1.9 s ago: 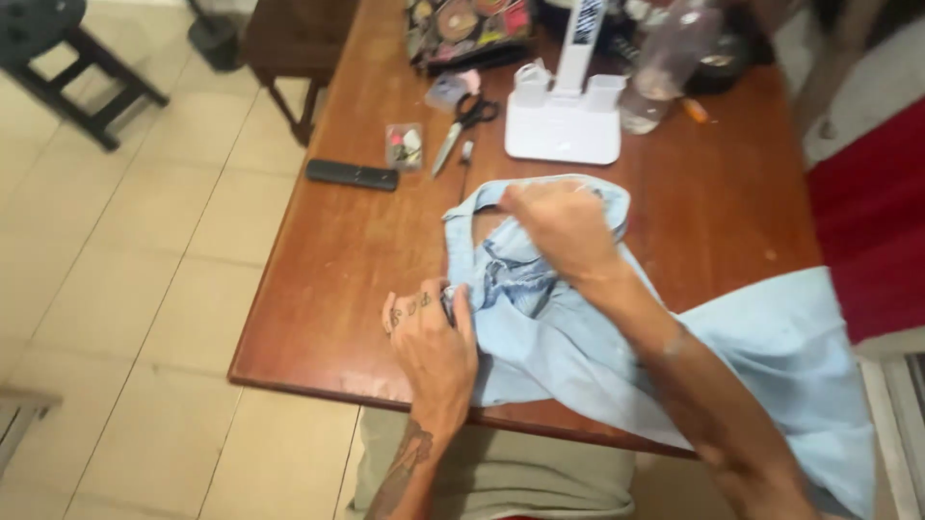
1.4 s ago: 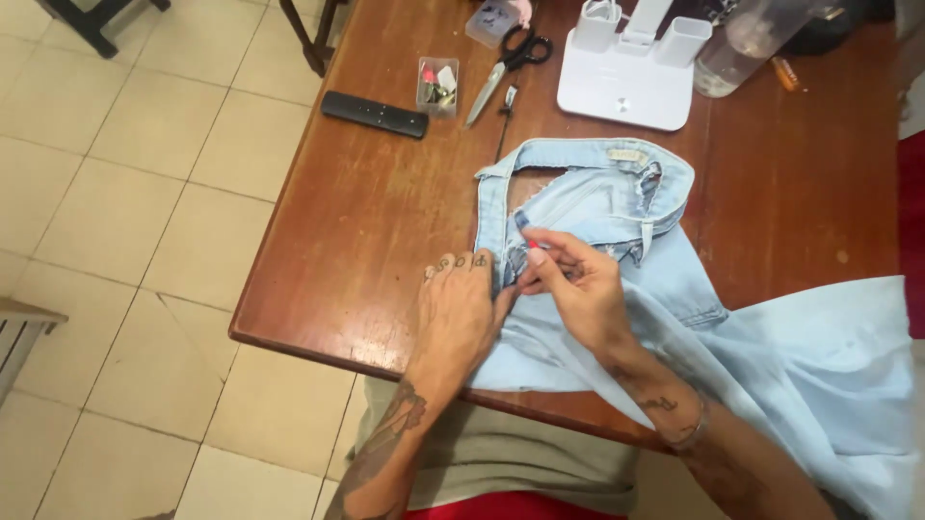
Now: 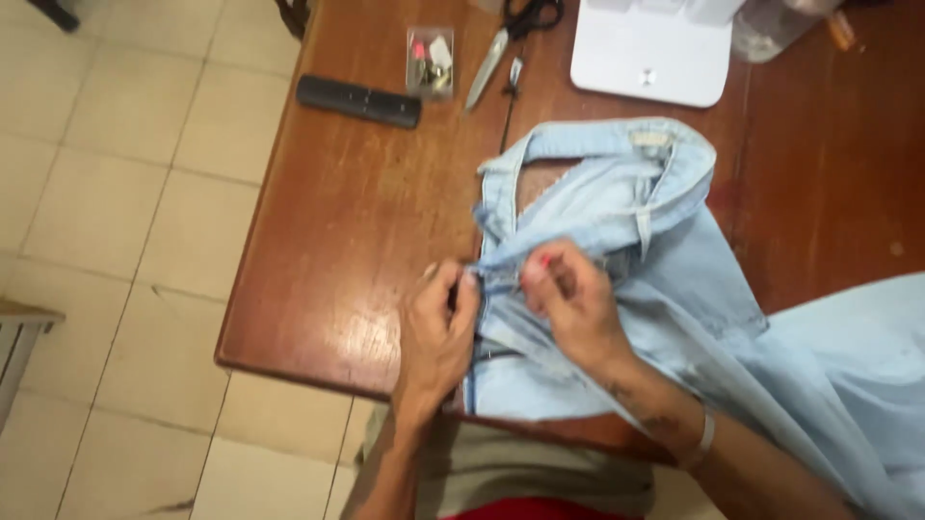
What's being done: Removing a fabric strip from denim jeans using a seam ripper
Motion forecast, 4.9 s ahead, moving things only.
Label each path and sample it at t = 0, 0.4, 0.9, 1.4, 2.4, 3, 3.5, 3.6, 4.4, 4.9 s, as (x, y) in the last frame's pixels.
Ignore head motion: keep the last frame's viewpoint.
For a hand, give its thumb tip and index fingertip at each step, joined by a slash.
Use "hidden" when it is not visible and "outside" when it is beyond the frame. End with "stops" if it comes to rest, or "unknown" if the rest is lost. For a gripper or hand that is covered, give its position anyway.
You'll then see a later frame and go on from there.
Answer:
red seam ripper: (542, 263) (535, 270) (536, 276) (521, 284) (513, 284) (500, 296) (511, 288) (518, 282) (506, 283) (505, 288)
left hand: (465, 274)/(465, 298) (473, 274)/(469, 299) (499, 287)/(487, 284) (478, 279)/(475, 308) (482, 273)/(486, 300) (484, 268)/(485, 304) (462, 270)/(466, 304) (475, 285)/(465, 307) (473, 301)/(467, 325) (460, 305)/(463, 340)
right hand: (533, 266)/(528, 272) (544, 244)/(533, 255) (546, 257)/(534, 272) (521, 269)/(514, 286) (521, 262)/(508, 284) (498, 275)/(503, 312) (516, 266)/(507, 286) (525, 260)/(513, 280) (506, 282)/(494, 295) (492, 292)/(491, 308)

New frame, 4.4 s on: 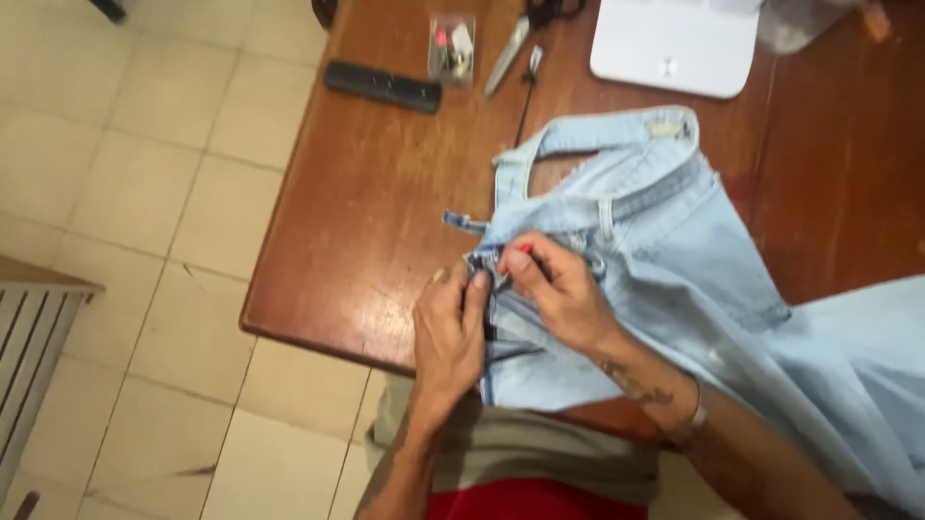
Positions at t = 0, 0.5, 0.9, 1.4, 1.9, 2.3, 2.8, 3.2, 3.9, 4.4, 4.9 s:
light blue denim jeans: (682, 295) (675, 290) (672, 289) (671, 290) (668, 292) (666, 289) (674, 287) (682, 281) (697, 271) stops
red seam ripper: (515, 257) (512, 261) (508, 269) (508, 264) (512, 258) (502, 263) (535, 234) (552, 211) (522, 252) (520, 251) (512, 263)
left hand: (481, 272)/(475, 296) (468, 275)/(470, 309) (470, 269)/(467, 307) (470, 268)/(469, 306) (490, 253)/(474, 290) (481, 235)/(478, 277) (497, 268)/(460, 288) (500, 275)/(483, 281) (477, 266)/(475, 302) stops
right hand: (514, 255)/(502, 269) (500, 264)/(498, 281) (510, 249)/(502, 271) (515, 237)/(503, 261) (517, 223)/(504, 256) (498, 236)/(498, 272) (555, 204)/(530, 229) (544, 202)/(534, 208) (523, 249)/(510, 265) (518, 248)/(511, 266) (512, 243)/(509, 273)

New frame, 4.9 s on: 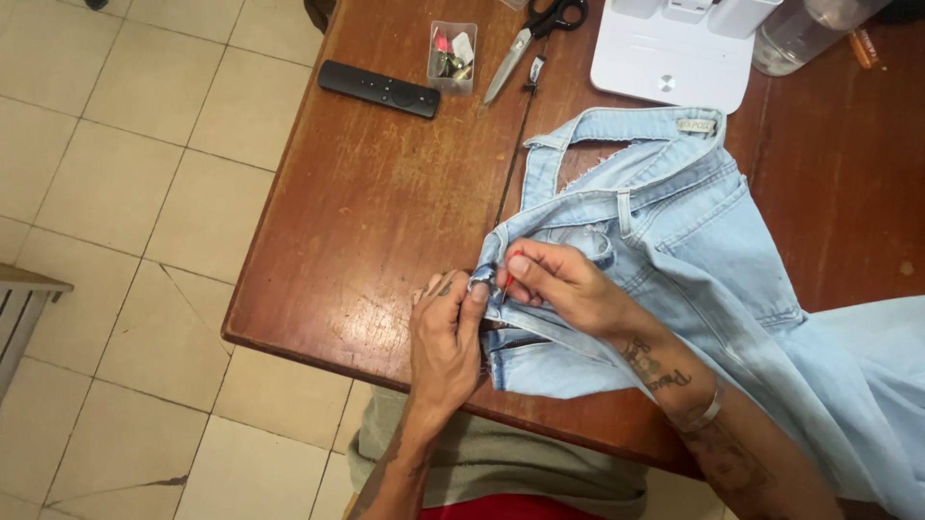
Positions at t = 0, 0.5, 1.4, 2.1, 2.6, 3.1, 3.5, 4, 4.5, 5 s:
light blue denim jeans: (694, 289) (691, 293) (707, 292) (708, 291) (703, 293) (699, 296) (699, 290) (702, 289) (713, 291) (704, 295)
red seam ripper: (509, 279) (504, 271) (555, 222) (514, 280) (509, 280) (501, 299) (529, 264) (548, 247) (543, 263) (514, 291)
left hand: (478, 282)/(476, 316) (475, 276)/(482, 309) (495, 290)/(487, 304) (479, 294)/(479, 320) (489, 288)/(481, 315) (485, 288)/(477, 322) (481, 288)/(477, 314) (516, 300)/(482, 308) (487, 296)/(476, 311) (480, 295)/(478, 318)
right hand: (510, 258)/(505, 289) (492, 280)/(498, 304) (550, 214)/(534, 221) (517, 266)/(510, 269) (507, 257)/(502, 278) (501, 292)/(503, 307) (537, 234)/(522, 253) (562, 216)/(542, 237) (547, 234)/(536, 254) (514, 278)/(510, 291)

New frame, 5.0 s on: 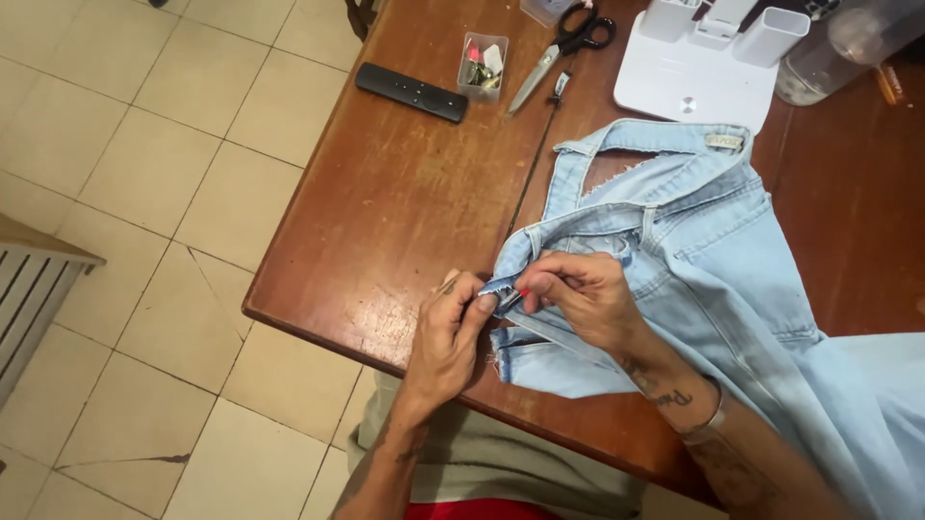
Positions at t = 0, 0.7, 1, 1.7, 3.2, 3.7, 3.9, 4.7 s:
light blue denim jeans: (708, 306) (707, 305) (705, 305) (704, 308) (694, 307) (691, 304) (690, 306) (699, 313)
red seam ripper: (523, 290) (520, 296) (517, 297) (501, 320) (519, 286) (509, 291) (506, 299) (531, 284)
left hand: (489, 290)/(486, 313) (486, 288)/(480, 314) (488, 288)/(482, 313) (485, 295)/(482, 318) (483, 284)/(476, 311) (487, 287)/(479, 313) (489, 286)/(491, 308) (533, 308)/(500, 324)
right hand: (524, 278)/(519, 291) (521, 282)/(517, 297) (517, 286)/(514, 299) (494, 325)/(490, 321) (518, 265)/(510, 285) (505, 270)/(503, 296) (501, 280)/(503, 306) (537, 259)/(522, 284)

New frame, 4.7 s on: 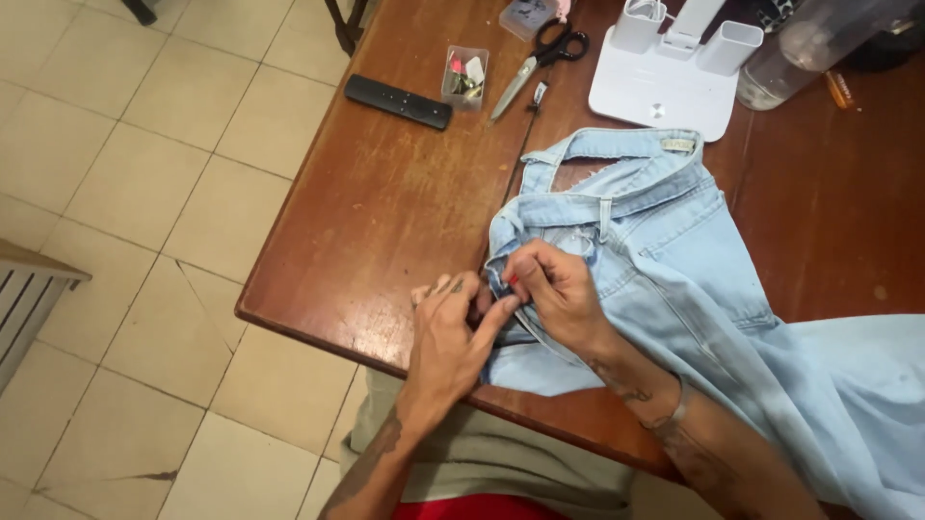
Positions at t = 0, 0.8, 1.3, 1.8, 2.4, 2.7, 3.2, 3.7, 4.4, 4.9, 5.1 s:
red seam ripper: (513, 279) (551, 235) (557, 234) (565, 233) (560, 239) (523, 274) (536, 245) (533, 252) (497, 288) (493, 286) (487, 295)
left hand: (514, 299)/(484, 315) (487, 283)/(475, 306) (507, 293)/(485, 308) (500, 280)/(492, 286) (464, 321)/(469, 336) (470, 324)/(471, 333) (502, 319)/(470, 336) (480, 295)/(468, 317) (455, 312)/(440, 328) stops
right hand: (518, 254)/(505, 279) (538, 228)/(536, 235) (544, 226)/(543, 231) (551, 226)/(549, 231) (548, 237)/(544, 245) (513, 279)/(506, 278) (523, 247)/(528, 245) (521, 255)/(517, 251) (489, 284)/(481, 300) (486, 282)/(478, 300) (483, 290)/(474, 305)

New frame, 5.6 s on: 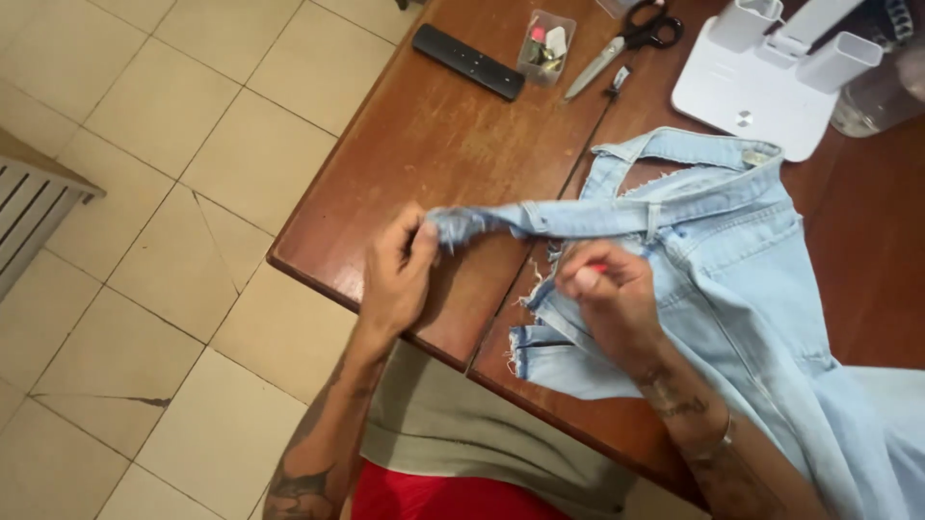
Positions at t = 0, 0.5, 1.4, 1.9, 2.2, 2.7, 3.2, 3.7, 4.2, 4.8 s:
light blue denim jeans: (720, 318) (770, 369) (904, 447) (852, 437) (815, 434) (802, 412) (792, 413) (814, 423) (784, 411) (762, 403)
red seam ripper: (593, 270) outside (830, 200) (821, 293) (789, 317) hidden hidden hidden hidden (697, 285)
left hand: (430, 223)/(434, 249) (446, 271)/(429, 262) (663, 57)/(680, 29) (525, 192)/(512, 188) (544, 286)/(507, 230) (577, 251)/(559, 264) (615, 333)/(582, 275) (571, 268)/(533, 262) (571, 273)/(552, 287) (556, 269)/(539, 292)
right hand: (575, 271)/(564, 271) outside (804, 215)/(817, 186) (771, 323)/(817, 264) (758, 366)/(755, 310) (718, 364)/(710, 315) (713, 374)/(679, 338) (714, 384)/(680, 354) (704, 381)/(681, 343) (675, 276)/(658, 273)

